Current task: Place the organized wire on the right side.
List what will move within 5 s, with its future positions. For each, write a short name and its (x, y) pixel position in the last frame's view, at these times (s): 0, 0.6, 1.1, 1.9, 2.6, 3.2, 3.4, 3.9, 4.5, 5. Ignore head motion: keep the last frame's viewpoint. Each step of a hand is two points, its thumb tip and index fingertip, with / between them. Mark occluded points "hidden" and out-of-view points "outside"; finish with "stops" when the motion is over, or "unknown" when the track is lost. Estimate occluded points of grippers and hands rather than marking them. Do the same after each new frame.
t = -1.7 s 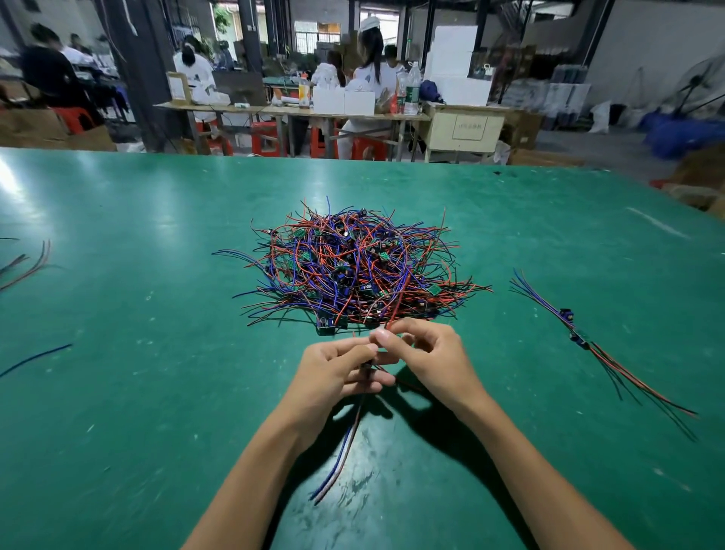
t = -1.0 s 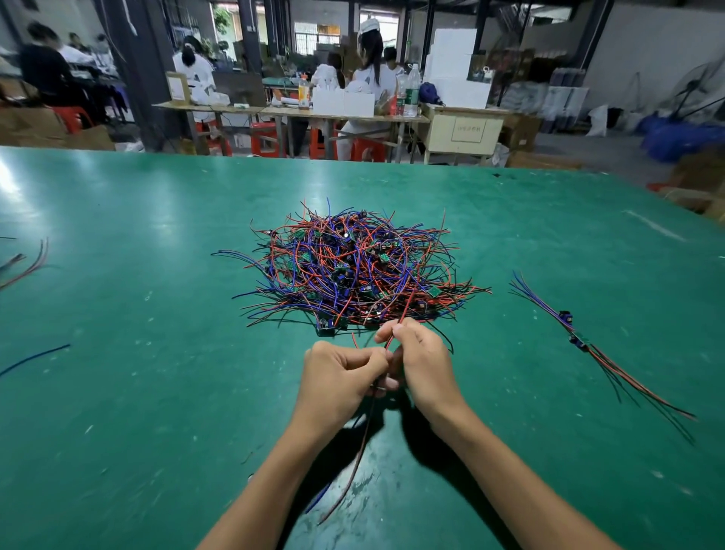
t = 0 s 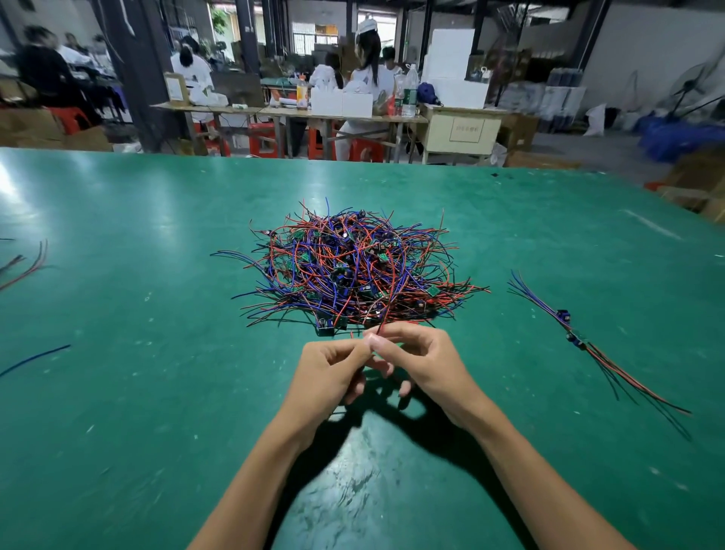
small circuit module with colored wires: (372, 357) (405, 328) (404, 315) (557, 273) (567, 317) stops
small circuit module with colored wires: hidden hidden hidden hidden (429, 298) (367, 326) (355, 322) (402, 326) (396, 358) (385, 379)
left hand: (372, 339)/(387, 357) (362, 341)/(370, 337) (364, 337)/(368, 354) (349, 322)/(370, 337) (347, 328)/(366, 342) (360, 329)/(360, 323) (351, 326)/(351, 316) (348, 324)/(350, 322) (391, 351)/(396, 355) (385, 364)/(395, 360)
right hand: (371, 338)/(365, 335) (422, 303)/(414, 304) (426, 295)/(419, 308) (574, 285)/(571, 290) (428, 299)/(429, 290) (377, 329)/(381, 310) (361, 346)/(368, 348) (415, 313)/(403, 311) (392, 336)/(390, 330) (384, 337)/(372, 340)

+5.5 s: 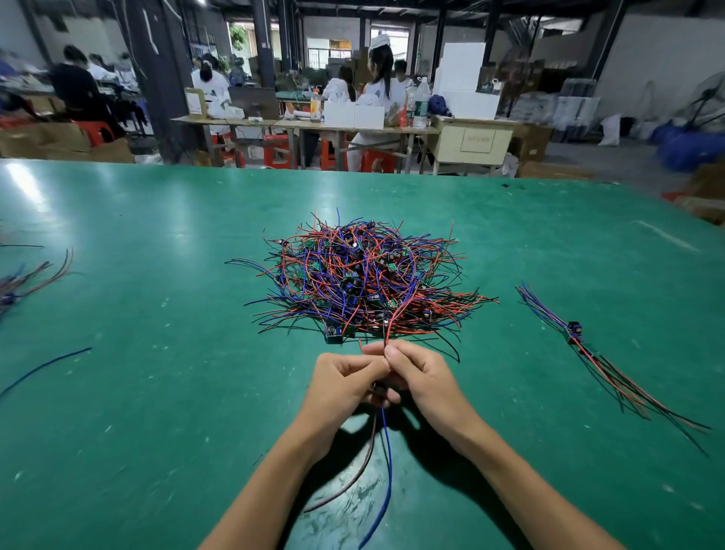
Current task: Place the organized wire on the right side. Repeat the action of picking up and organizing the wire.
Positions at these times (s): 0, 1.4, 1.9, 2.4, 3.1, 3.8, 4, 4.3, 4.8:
small circuit module with colored wires: (379, 388) (364, 338) (428, 335) (390, 380) (385, 409) (407, 365) (430, 347) (506, 330) (588, 338)
left hand: (389, 364)/(404, 378) (356, 328)/(360, 329) (375, 344)/(372, 333) (394, 361)/(404, 353) (406, 384)/(411, 404) (399, 371)/(411, 368) (390, 366)/(396, 371) (385, 360)/(387, 369) (378, 351)/(381, 362)
right hand: (386, 348)/(366, 352) (373, 352)/(377, 342) (425, 315)/(422, 330) (399, 332)/(387, 338) (426, 333)/(405, 341) (426, 320)/(411, 334) (459, 315)/(442, 322) (555, 300)/(532, 305) (538, 319)/(575, 312)

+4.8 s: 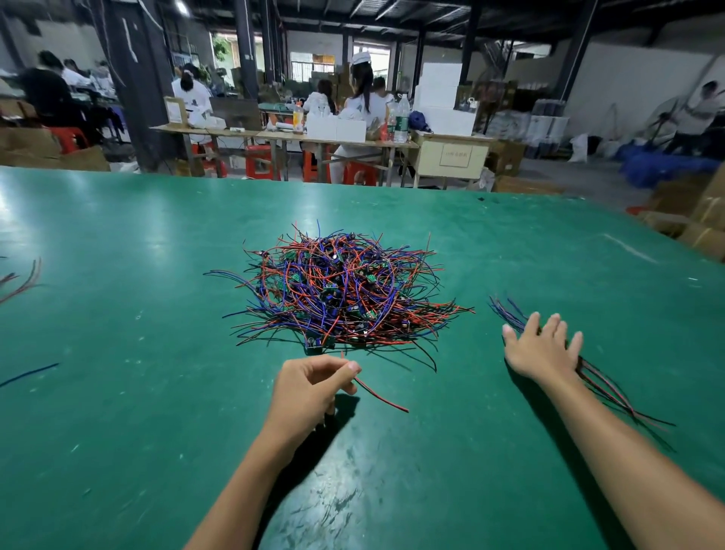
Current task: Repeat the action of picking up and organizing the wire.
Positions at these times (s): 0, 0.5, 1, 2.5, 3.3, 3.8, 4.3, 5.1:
small circuit module with colored wires: hidden hidden (394, 340) (413, 374) (369, 331) (387, 328) (382, 330) (369, 358)
left hand: (357, 362)/(359, 373) (353, 358)/(356, 366) (359, 363)/(363, 347) (408, 383)/(411, 363) (364, 348)/(361, 330) (360, 340)/(368, 334) (350, 338)/(356, 320) (367, 359)/(370, 340)
right hand: (511, 328)/(545, 321) (426, 335)/(432, 339) (437, 306)/(430, 307) (457, 293)/(464, 290) (373, 334)/(372, 324) (389, 319)/(364, 319) (388, 325)/(364, 315) (368, 336)/(354, 340)

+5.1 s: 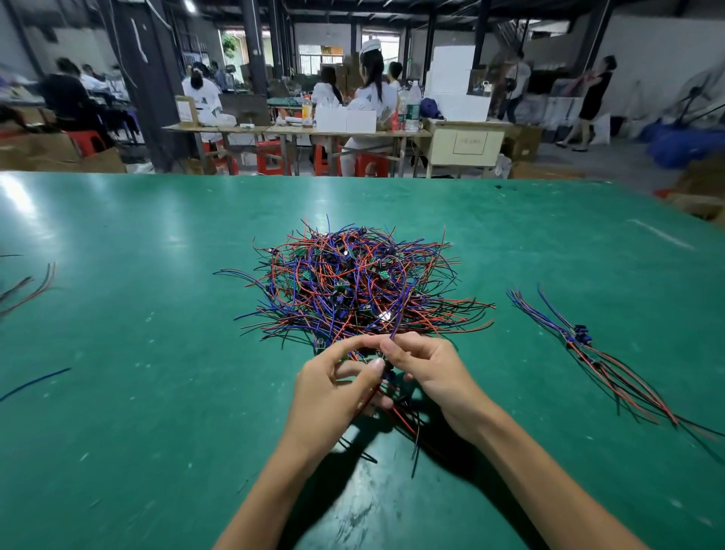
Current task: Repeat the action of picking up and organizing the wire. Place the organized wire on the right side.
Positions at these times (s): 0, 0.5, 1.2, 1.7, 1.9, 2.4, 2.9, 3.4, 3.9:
small circuit module with colored wires: (383, 361) (380, 369) (374, 389) (384, 399) (385, 406) (371, 394) (348, 333) (383, 329) (372, 379)
left hand: (381, 362)/(384, 341) (375, 357)/(386, 350) (374, 357)/(384, 367) (386, 372)/(397, 385) (392, 378)/(400, 394) (378, 364)/(388, 373) (333, 329)/(339, 332) (375, 351)/(368, 346) (379, 354)/(393, 355)
right hand: (381, 338)/(367, 341) (387, 333)/(382, 337) (378, 343)/(361, 347) (401, 336)/(384, 346) (414, 330)/(399, 340) (434, 304)/(403, 307) (341, 366)/(367, 346) (398, 320)/(390, 327) (377, 352)/(376, 364)

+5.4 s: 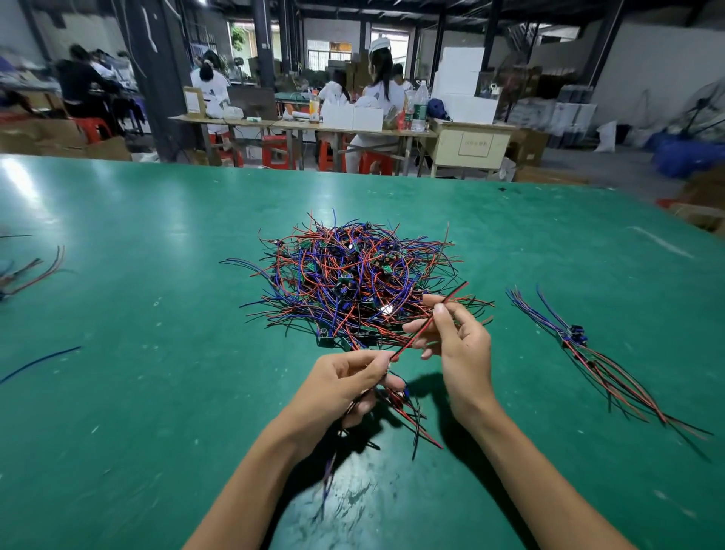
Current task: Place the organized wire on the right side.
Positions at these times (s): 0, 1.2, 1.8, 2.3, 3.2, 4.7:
small circuit module with colored wires: (365, 391) (414, 335) (407, 330) (498, 279) (572, 334) (572, 334)
left hand: (388, 359)/(399, 363) (359, 345)/(346, 353) (351, 337)/(343, 343) (355, 336)/(348, 340) (374, 375)/(382, 363) (412, 375)/(405, 343)
right hand: (440, 308)/(425, 302) (478, 294)/(475, 306) (438, 301)/(417, 308) (518, 284)/(512, 277) (381, 384)/(392, 380) (405, 343)/(393, 326)

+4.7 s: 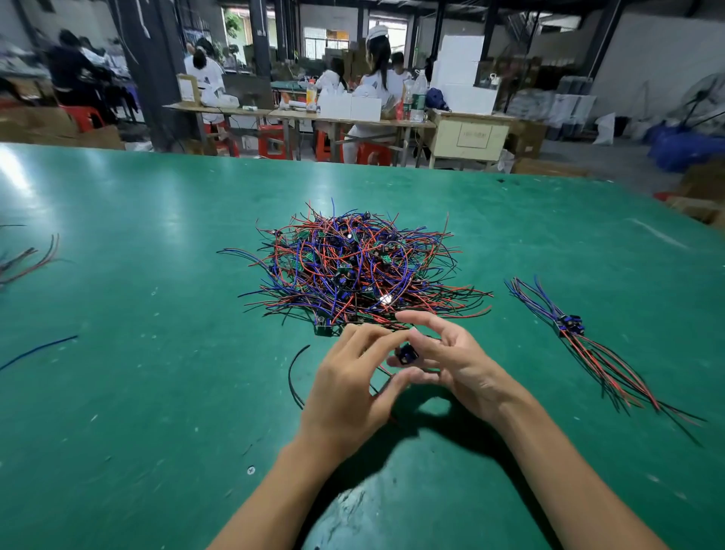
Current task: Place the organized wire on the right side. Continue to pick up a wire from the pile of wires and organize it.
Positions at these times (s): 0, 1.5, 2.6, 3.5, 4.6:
small black and blue component: (406, 354) (212, 313) stops
loose black wire: (291, 375) (299, 390) (211, 344) stops
small circuit module with colored wires: hidden (367, 339) (401, 311) (401, 292) (402, 329)
left hand: (413, 363)/(405, 332) (300, 357)/(288, 366) (399, 340)/(400, 305) (377, 299)/(378, 299) (400, 330)/(390, 325)
right hand: (406, 331)/(394, 315) (408, 340)/(408, 346) (444, 302)/(443, 300) (409, 321)/(404, 296) (410, 323)/(413, 318)

